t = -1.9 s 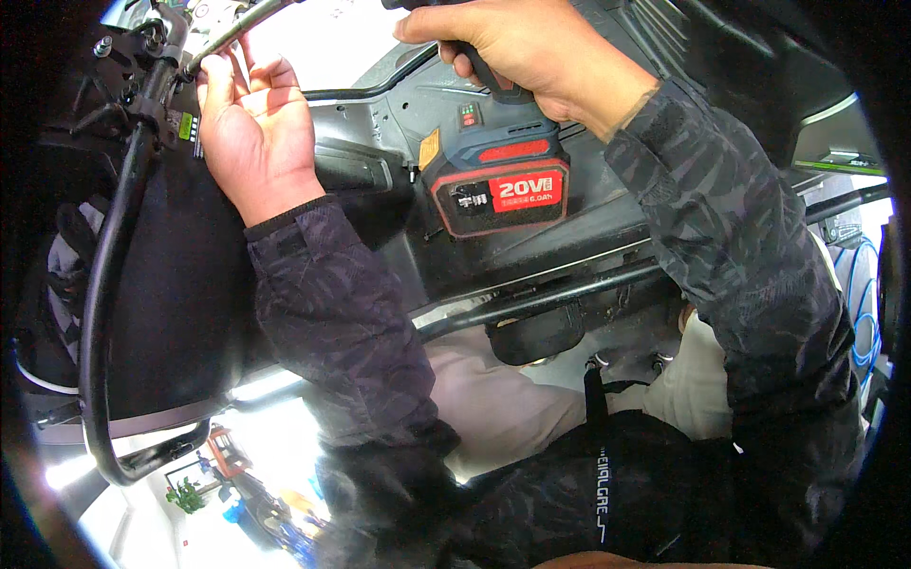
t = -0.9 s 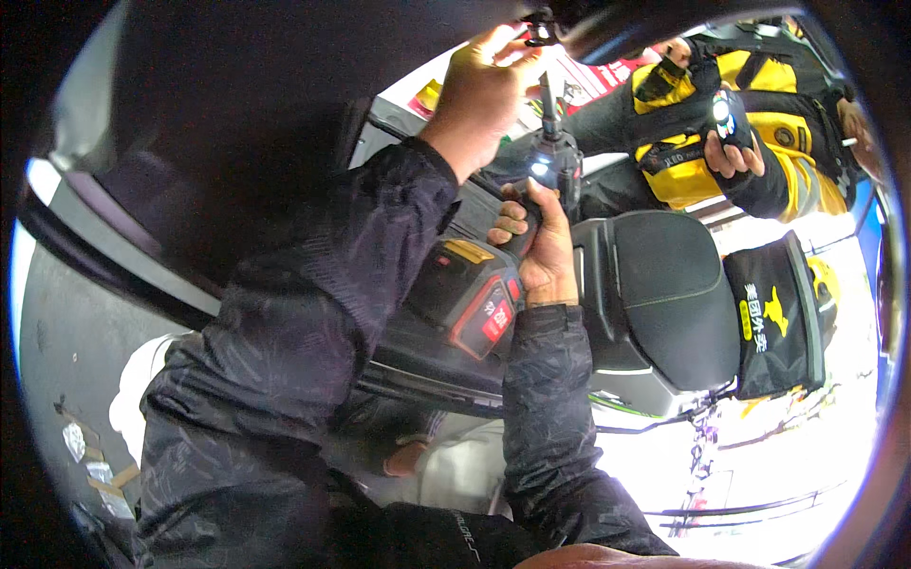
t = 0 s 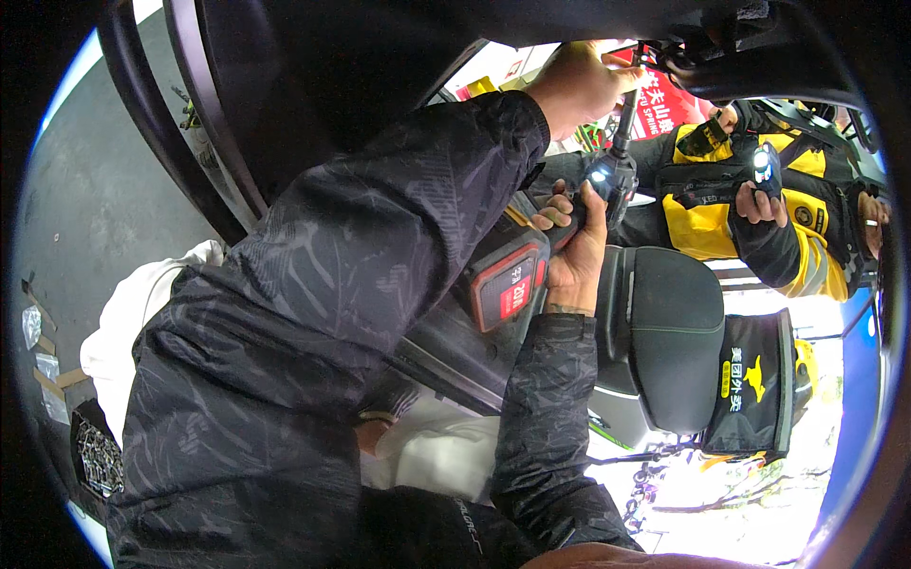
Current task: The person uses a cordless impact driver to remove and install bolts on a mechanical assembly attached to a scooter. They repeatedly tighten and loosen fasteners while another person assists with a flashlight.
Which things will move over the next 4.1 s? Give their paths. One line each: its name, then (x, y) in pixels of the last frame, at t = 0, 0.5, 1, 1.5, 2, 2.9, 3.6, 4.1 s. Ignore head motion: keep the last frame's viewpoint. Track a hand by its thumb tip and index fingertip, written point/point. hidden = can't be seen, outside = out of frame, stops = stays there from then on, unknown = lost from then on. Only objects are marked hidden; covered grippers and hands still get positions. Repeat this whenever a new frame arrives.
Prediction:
cordless impact driver with red 20V battery: (558, 230) (561, 230) (564, 227) (563, 226) (551, 220) (557, 260) (524, 316) (502, 302)
left hand: (643, 79)/(622, 79) (643, 78)/(620, 83) (642, 87)/(632, 69) (643, 88)/(627, 59) (647, 81)/(629, 50) (642, 97)/(635, 96) (487, 182)/(469, 194) (380, 170)/(386, 154)
right hand: (590, 188)/(565, 184) (591, 190)/(567, 184) (591, 191)/(569, 184) (591, 188)/(565, 178) (585, 183)/(554, 168) (583, 219)/(563, 210) (528, 279)/(521, 289) (511, 286)/(522, 303)

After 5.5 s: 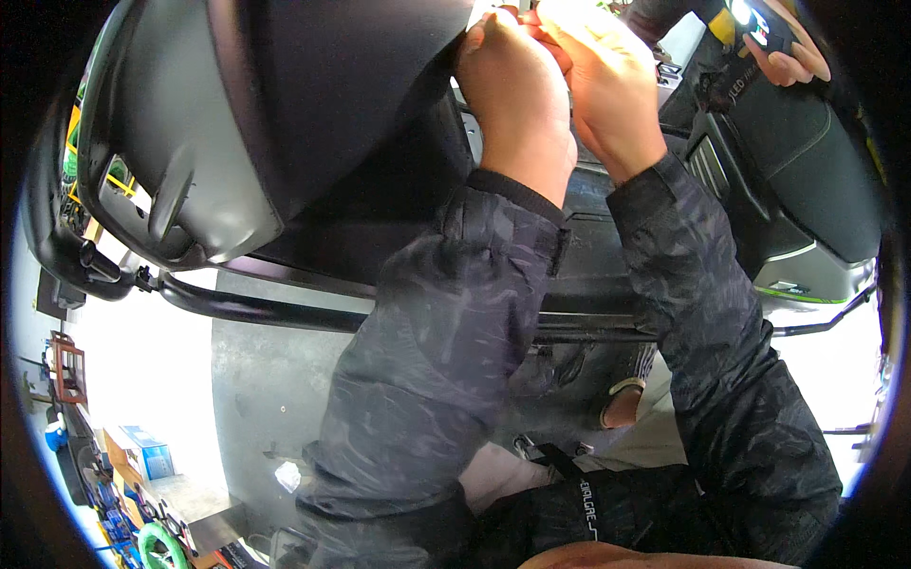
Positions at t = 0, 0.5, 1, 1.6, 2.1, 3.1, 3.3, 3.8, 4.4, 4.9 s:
cordless impact driver with red 20V battery: hidden hidden (650, 265) (650, 265) (650, 265) hidden hidden hidden (672, 245) (665, 243)
left hand: (501, 4)/(542, 12) outside outside outside outside/(540, 6) (480, 17)/(509, 8) (467, 23)/(496, 24) (475, 17)/(502, 20) (474, 6)/(489, 7) (472, 1)/(493, 2)
right hand: (557, 7)/outside outside/(519, 5) (539, 0)/outside outside outside/(518, 4) (515, 17)/(499, 43) (520, 18)/(521, 36) (507, 14)/(509, 40) (637, 216)/(662, 202) (640, 229)/(643, 239)

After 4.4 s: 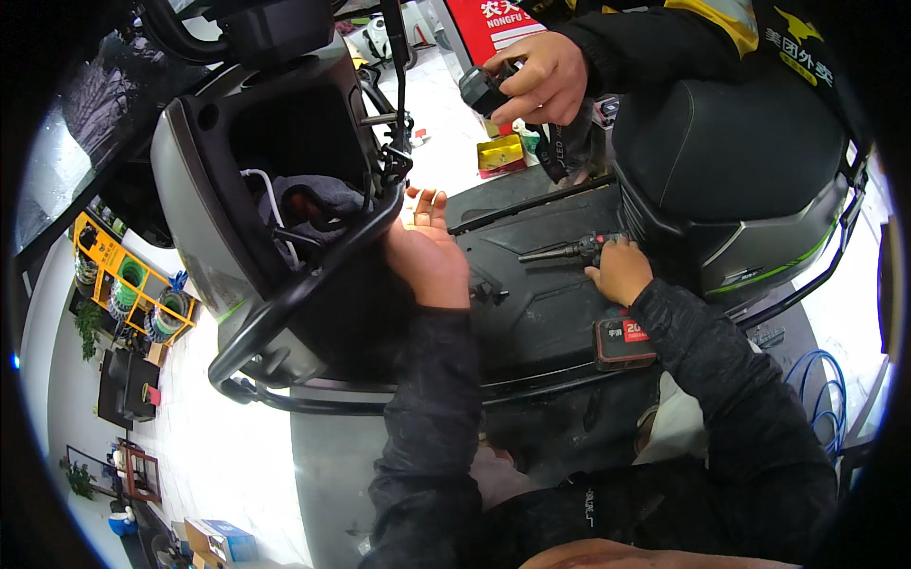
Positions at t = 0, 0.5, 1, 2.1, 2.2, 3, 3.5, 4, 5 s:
cordless impact driver with red 20V battery: (615, 292) (618, 288) (596, 262) (534, 292) (530, 291) (516, 298) (519, 292) stops
left hand: (393, 200)/(404, 191) (389, 200)/(403, 190) (397, 209)/(414, 190) (423, 194)/(429, 184) (419, 192)/(426, 182) (424, 188)/(428, 182) (425, 187)/(428, 179) (423, 187)/(429, 182) (424, 182)/(434, 185)
right hand: (591, 275)/(611, 253) (601, 283)/(610, 288) (581, 250)/(586, 262) (522, 249)/(510, 263) (522, 249)/(511, 261) (531, 247)/(519, 259) (534, 240)/(524, 249) (530, 246)/(519, 257) (533, 242)/(529, 254)

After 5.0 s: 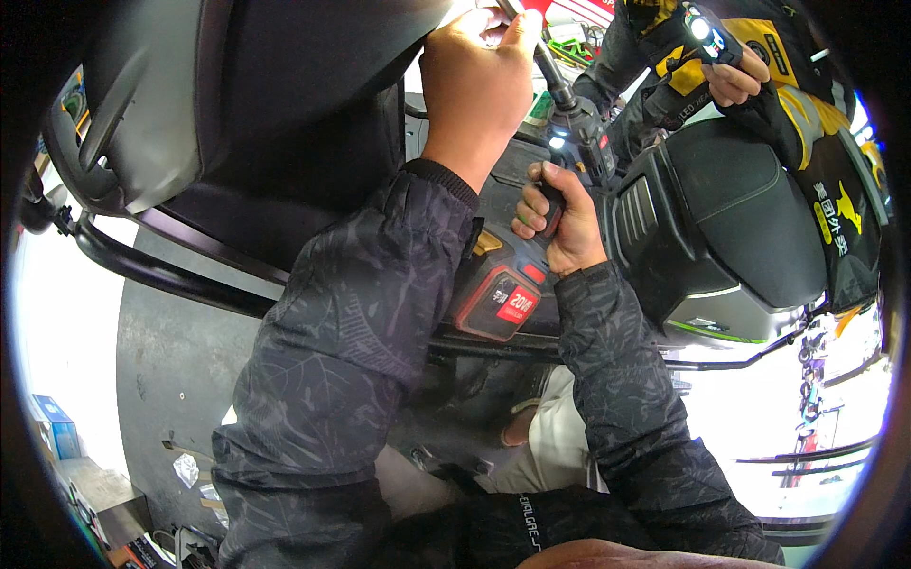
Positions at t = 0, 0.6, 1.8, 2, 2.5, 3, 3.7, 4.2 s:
cordless impact driver with red 20V battery: (548, 211) (549, 211) (541, 207) (544, 209) (543, 210) (563, 216) (548, 183) (587, 186)
left hand: (534, 2)/(522, 19) (536, 8)/(524, 21) (510, 19)/(502, 20) (513, 20)/(502, 20) (524, 16)/(517, 19) (552, 44)/(540, 57) (505, 42)/(504, 38) (534, 6)/(532, 8)
right hand: (551, 165)/(535, 177) (551, 164)/(536, 177) (536, 170)/(536, 187) (538, 169)/(536, 189) (544, 163)/(535, 185) (576, 165)/(553, 181) (537, 142)/(535, 166) (575, 147)/(569, 159)

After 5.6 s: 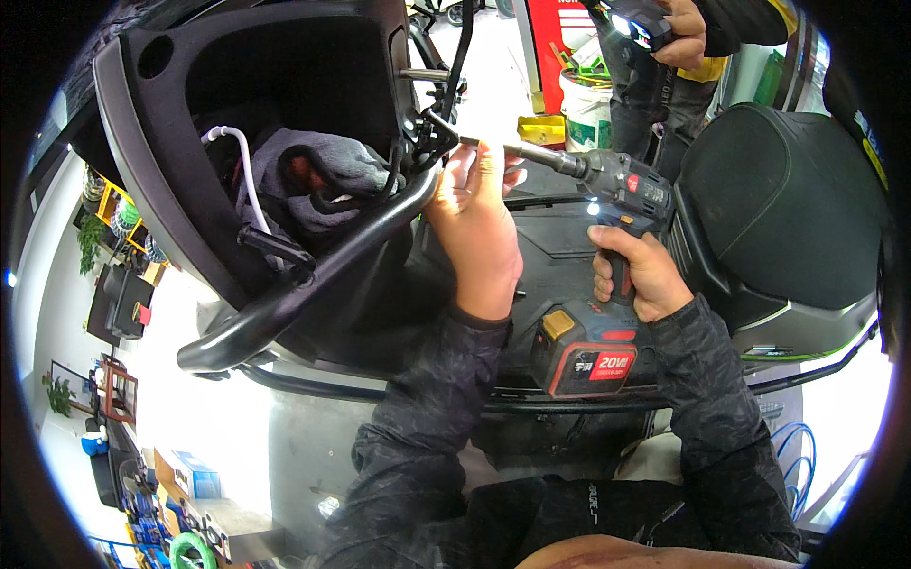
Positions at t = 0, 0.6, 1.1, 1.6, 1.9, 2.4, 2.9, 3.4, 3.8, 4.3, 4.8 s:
cordless impact driver with red 20V battery: (612, 263) (610, 264) (627, 225) (625, 203) (616, 204) (619, 202) (622, 200) (623, 198) (626, 210) (627, 258) (621, 263)
left hand: (484, 144)/(487, 136) (485, 146)/(482, 137) (497, 107)/(497, 99) (494, 97)/(515, 84) (508, 93)/(526, 83) (508, 92)/(522, 82) (504, 92)/(515, 86) (502, 91)/(507, 84) (515, 103)/(528, 98) outside outside
right hand: (597, 232)/(602, 248) (591, 231)/(598, 249) (604, 198)/(612, 214) (602, 181)/(607, 192) (604, 184)/(610, 186) (612, 178)/(615, 186) (607, 179)/(613, 185) (603, 179)/(611, 183) (606, 189)/(612, 196) (605, 265)/(613, 246) (596, 268)/(597, 253)

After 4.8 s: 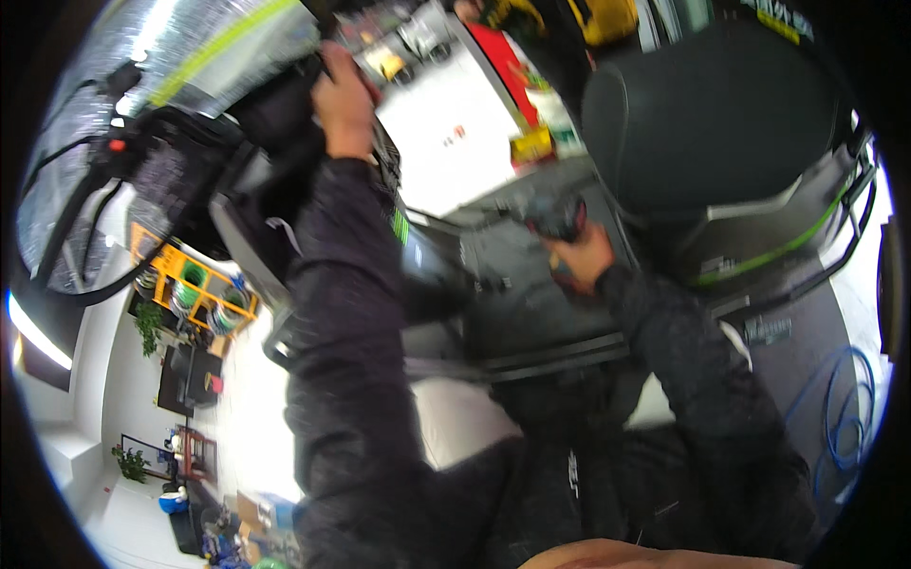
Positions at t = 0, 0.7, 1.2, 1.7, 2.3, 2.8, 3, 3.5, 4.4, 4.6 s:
small black fastener: hidden hidden hidden hidden (424, 183) (381, 82) (385, 76) stops
left hand: (330, 47)/(366, 76) (403, 151)/(395, 141) (488, 348)/(485, 331) (502, 360)/(501, 342) (500, 355)/(504, 340) (507, 349)/(510, 332) (509, 348)/(513, 331) (514, 347)/(518, 324) stops
right hand: (547, 245)/(551, 234) (566, 246)/(575, 233) (553, 327)/(572, 315) (492, 288)/(499, 278) (421, 202)/(420, 180) (389, 91)/(388, 77) (399, 87)/(391, 70) (399, 81)/(394, 65) (396, 58)/(397, 72) (388, 79)/(392, 88)

